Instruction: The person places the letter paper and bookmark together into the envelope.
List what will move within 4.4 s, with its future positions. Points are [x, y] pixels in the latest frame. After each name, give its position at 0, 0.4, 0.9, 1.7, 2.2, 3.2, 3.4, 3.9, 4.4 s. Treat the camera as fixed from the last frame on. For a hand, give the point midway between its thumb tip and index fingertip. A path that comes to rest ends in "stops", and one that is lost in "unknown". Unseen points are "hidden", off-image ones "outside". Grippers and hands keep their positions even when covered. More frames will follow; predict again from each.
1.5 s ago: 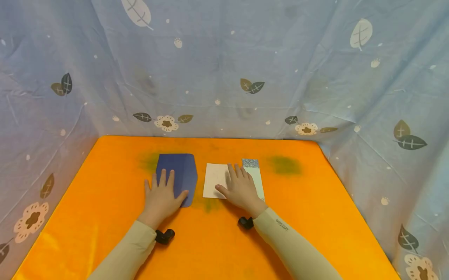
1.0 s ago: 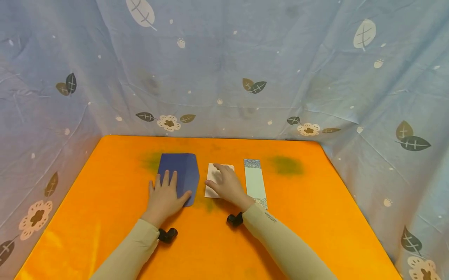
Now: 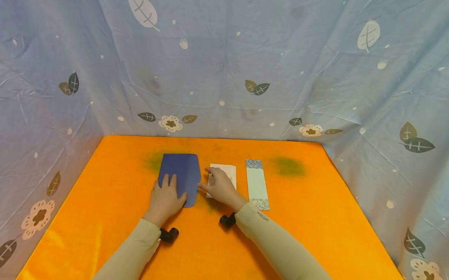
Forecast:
right hand: [202, 178] [198, 182] [194, 187] [189, 185] [187, 183] [189, 184] [194, 183] [222, 172] [229, 169]

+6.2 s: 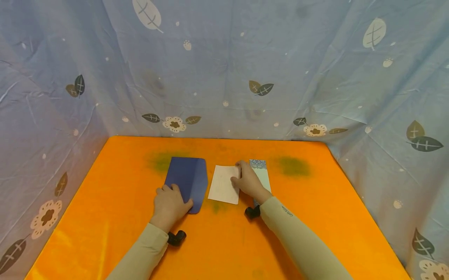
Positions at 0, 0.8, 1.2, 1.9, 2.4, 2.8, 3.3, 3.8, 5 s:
white folded letter paper: [224, 184] [226, 181] [221, 176] [208, 181] [205, 181] [203, 181] [200, 182] [198, 182] [197, 183]
right hand: [234, 171] [240, 165] [237, 162] [223, 164] [218, 168] [215, 174] [210, 176] [208, 177] [202, 179]

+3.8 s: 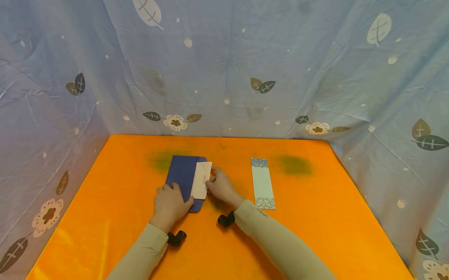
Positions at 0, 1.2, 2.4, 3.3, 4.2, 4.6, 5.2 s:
right hand: [209, 175] [203, 178] [196, 178] [207, 176] [240, 170] [250, 170] [261, 171]

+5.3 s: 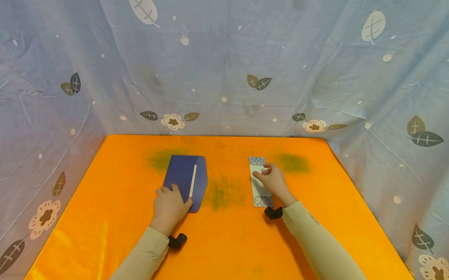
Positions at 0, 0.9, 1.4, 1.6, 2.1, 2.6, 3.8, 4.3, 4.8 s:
pale blue patterned bookmark: [260, 182] [260, 181] [260, 181] [260, 181] [260, 181] [259, 181] [260, 181] [258, 177] [253, 171]
right hand: [260, 169] [263, 173] [263, 173] [263, 173] [263, 175] [263, 176] [268, 173] [266, 169] [263, 165]

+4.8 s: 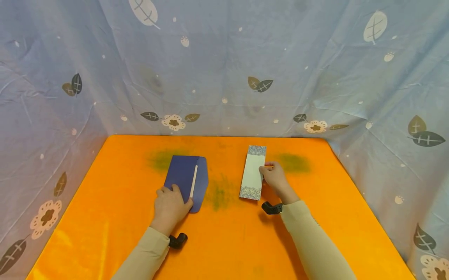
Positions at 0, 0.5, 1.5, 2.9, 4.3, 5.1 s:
pale blue patterned bookmark: [253, 172] [246, 168] [232, 168] [218, 168] [208, 177] [206, 180]
right hand: [264, 166] [256, 163] [242, 164] [228, 167] [217, 174] [214, 176]

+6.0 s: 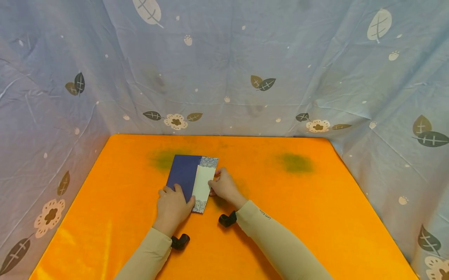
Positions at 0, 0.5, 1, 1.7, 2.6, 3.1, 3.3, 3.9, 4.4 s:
right hand: [212, 179] [211, 179] [209, 178] [204, 177] [201, 178] [200, 179] stops

